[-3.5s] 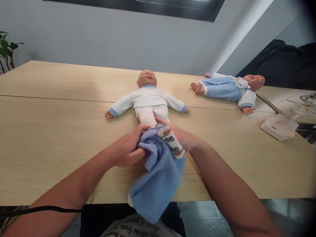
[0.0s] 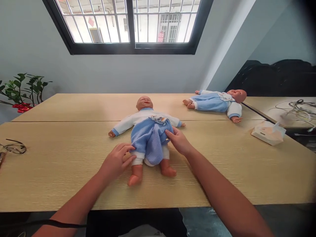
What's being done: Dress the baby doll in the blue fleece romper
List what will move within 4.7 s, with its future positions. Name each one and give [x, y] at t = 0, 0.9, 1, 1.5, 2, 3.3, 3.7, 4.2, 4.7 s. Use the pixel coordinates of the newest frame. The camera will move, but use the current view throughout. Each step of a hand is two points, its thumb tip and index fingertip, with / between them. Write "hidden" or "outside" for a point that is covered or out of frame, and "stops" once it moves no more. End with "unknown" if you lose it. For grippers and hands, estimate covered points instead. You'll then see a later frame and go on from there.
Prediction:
blue fleece romper: [151, 139] [150, 140] [150, 140] [154, 151] [153, 153] [154, 151] [159, 152] [155, 142] [162, 163]
left hand: [133, 155]/[134, 150] [132, 159]/[133, 159] [132, 163]/[133, 163] [158, 148]/[157, 121] [154, 136]/[155, 141] [151, 138]/[155, 140] [157, 161]/[157, 157] [153, 140]/[155, 132] [162, 168]/[169, 170]
right hand: [164, 130]/[162, 130] [162, 134]/[159, 133] [162, 133]/[159, 133] [157, 150]/[157, 145] [160, 146]/[160, 145] [159, 150]/[162, 153] [164, 143]/[161, 143] [168, 153]/[161, 140] [164, 132]/[164, 126]

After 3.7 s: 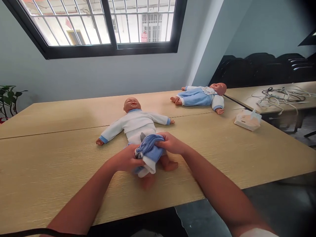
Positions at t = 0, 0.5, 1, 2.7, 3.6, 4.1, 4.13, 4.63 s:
blue fleece romper: [149, 153] [143, 143] [152, 164] [153, 148] [149, 142] [150, 145] [150, 146] [150, 148]
left hand: [148, 162]/[148, 159] [142, 141]/[143, 133] [154, 169]/[160, 170] [150, 154]/[153, 145] [159, 162]/[155, 156] [164, 173]/[169, 164] [164, 173]/[170, 166] [132, 142]/[133, 140]
right hand: [153, 143]/[150, 144] [159, 152]/[152, 140] [152, 132]/[153, 125] unknown

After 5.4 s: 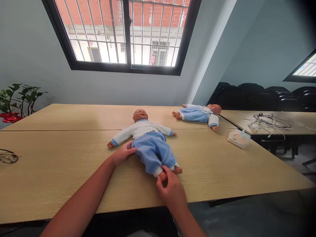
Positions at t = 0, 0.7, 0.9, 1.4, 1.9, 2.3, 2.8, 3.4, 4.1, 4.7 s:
baby doll in white top: [146, 136] [149, 137] [149, 137] [148, 139] [142, 141] [139, 139] [134, 142] [131, 145] [132, 147] [134, 147]
blue fleece romper: [152, 150] [155, 143] [156, 145] [151, 151] [141, 153] [134, 153] [126, 155] [120, 159] [121, 160] [127, 158]
left hand: [139, 147]/[142, 142] [141, 142]/[140, 142] [141, 141]/[139, 139] [137, 160]/[135, 155] [147, 198]/[143, 186] [130, 181]/[128, 173] [111, 186]/[104, 175] [83, 193]/[80, 182] [84, 201]/[81, 189] [130, 219]/[127, 210]
right hand: [161, 176]/[161, 166] [183, 160]/[183, 159] [175, 176]/[178, 173] [143, 190]/[145, 184] [154, 170]/[152, 170] [146, 165]/[146, 160] [137, 152]/[137, 153] [142, 155]/[139, 152] [148, 152]/[148, 153] [134, 171]/[145, 156]

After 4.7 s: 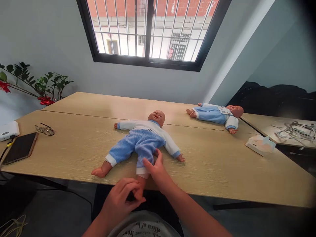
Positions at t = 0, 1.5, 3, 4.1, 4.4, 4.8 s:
baby doll in white top: [147, 137] [155, 142] stops
blue fleece romper: [141, 145] [154, 154] [150, 153] stops
left hand: [141, 195]/[139, 187] [140, 143]/[137, 142] [144, 144]/[143, 143] [141, 136]/[141, 137] [142, 137]/[142, 136] [139, 133]/[138, 133]
right hand: [146, 158]/[156, 147] [150, 137]/[154, 141] [147, 136]/[150, 139] [153, 136]/[147, 132] [154, 135]/[150, 133] [147, 127]/[144, 128]

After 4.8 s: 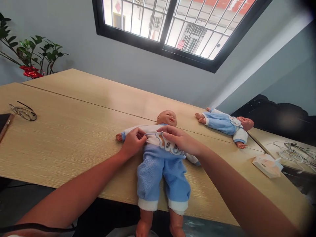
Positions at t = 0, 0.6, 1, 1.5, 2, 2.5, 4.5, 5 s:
baby doll in white top: [163, 151] [159, 150] [159, 150] [163, 155] [161, 159] [159, 157] [159, 155] [161, 154]
blue fleece romper: [163, 167] [159, 166] [159, 164] [159, 169] [156, 174] [154, 173] hidden [155, 171]
left hand: [146, 136]/[145, 136] [140, 137]/[139, 135] [139, 138]/[138, 139] [141, 135]/[135, 142] [141, 133]/[133, 139] [142, 133]/[135, 139] [130, 135]/[120, 142] [131, 132]/[124, 139]
right hand: [162, 134]/[156, 133] [139, 132]/[130, 126] [153, 123]/[147, 111] [163, 134]/[153, 130] [153, 142]/[144, 138] [144, 129]/[149, 134] unknown

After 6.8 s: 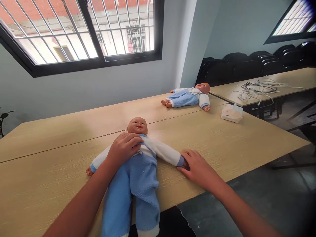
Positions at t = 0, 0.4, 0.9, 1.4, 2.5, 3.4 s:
blue fleece romper: [134, 179] [133, 180] [130, 180] [131, 181] [131, 185] [134, 188]
left hand: [140, 143]/[141, 143] [139, 147]/[142, 147] [133, 140]/[134, 141] [135, 139]/[136, 142] [140, 151]/[143, 150] [149, 157]/[146, 151]
right hand: [177, 165]/[176, 157] [173, 143]/[179, 128] [149, 150]/[141, 144] [142, 140]/[143, 146] [139, 138]/[143, 142] [158, 146]/[158, 147]

